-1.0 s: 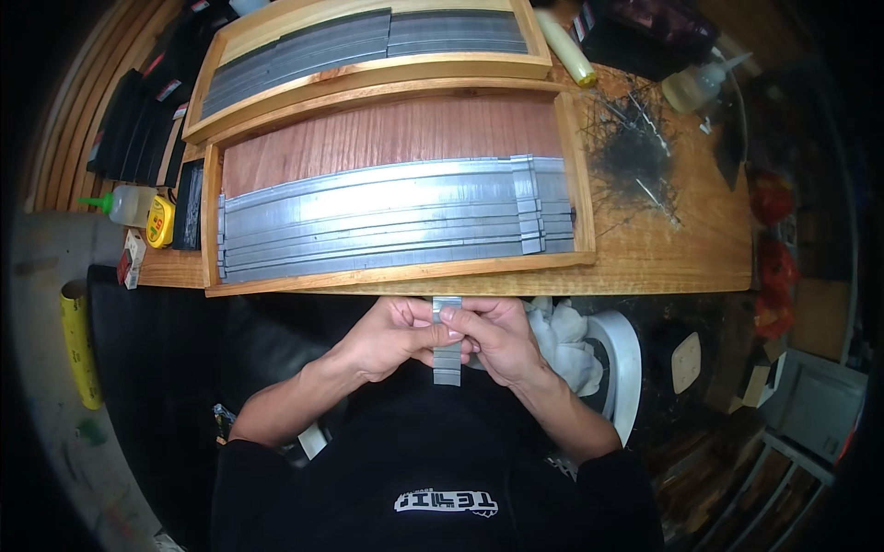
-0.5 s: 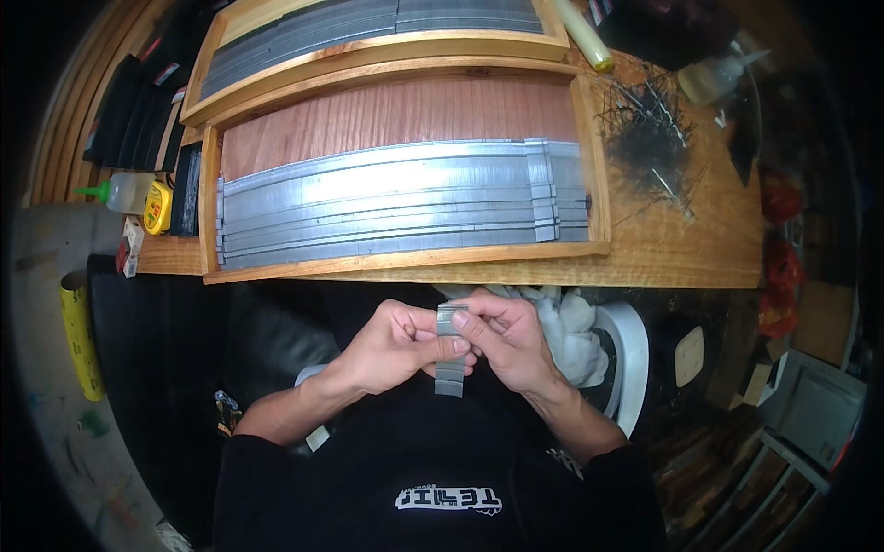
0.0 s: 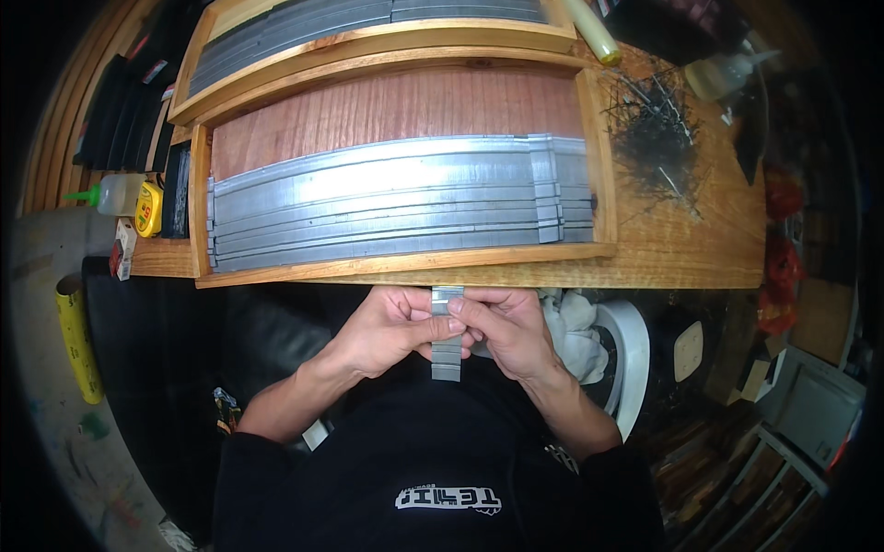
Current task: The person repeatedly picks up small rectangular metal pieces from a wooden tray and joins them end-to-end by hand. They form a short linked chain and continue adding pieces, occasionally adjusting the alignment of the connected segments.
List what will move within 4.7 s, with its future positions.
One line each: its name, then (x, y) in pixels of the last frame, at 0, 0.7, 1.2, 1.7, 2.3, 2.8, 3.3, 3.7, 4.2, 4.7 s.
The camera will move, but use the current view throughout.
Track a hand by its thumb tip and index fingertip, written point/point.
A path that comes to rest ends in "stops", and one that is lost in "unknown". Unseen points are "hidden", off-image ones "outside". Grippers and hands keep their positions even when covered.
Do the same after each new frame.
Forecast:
short strip of small gray metal pieces: (446, 334) (448, 365) (448, 366) (447, 366) (441, 355) (447, 358) (444, 337) (446, 306) (443, 333) (441, 342)
left hand: (461, 322)/(472, 319) (461, 357)/(475, 344) (463, 359)/(477, 345) (462, 360)/(477, 345) (454, 351)/(464, 340) (466, 353)/(478, 341) (451, 326)/(463, 304) (450, 321)/(464, 299) (456, 322)/(468, 318) (456, 335)/(468, 328)
right hand: (456, 304)/(443, 304) (463, 340)/(462, 312) (466, 338)/(467, 314) (466, 335)/(460, 322) (532, 305)/(529, 292) (513, 325)/(510, 310) (459, 337)/(455, 315) (447, 320)/(442, 304) (452, 304)/(440, 299) (450, 316)/(439, 310)

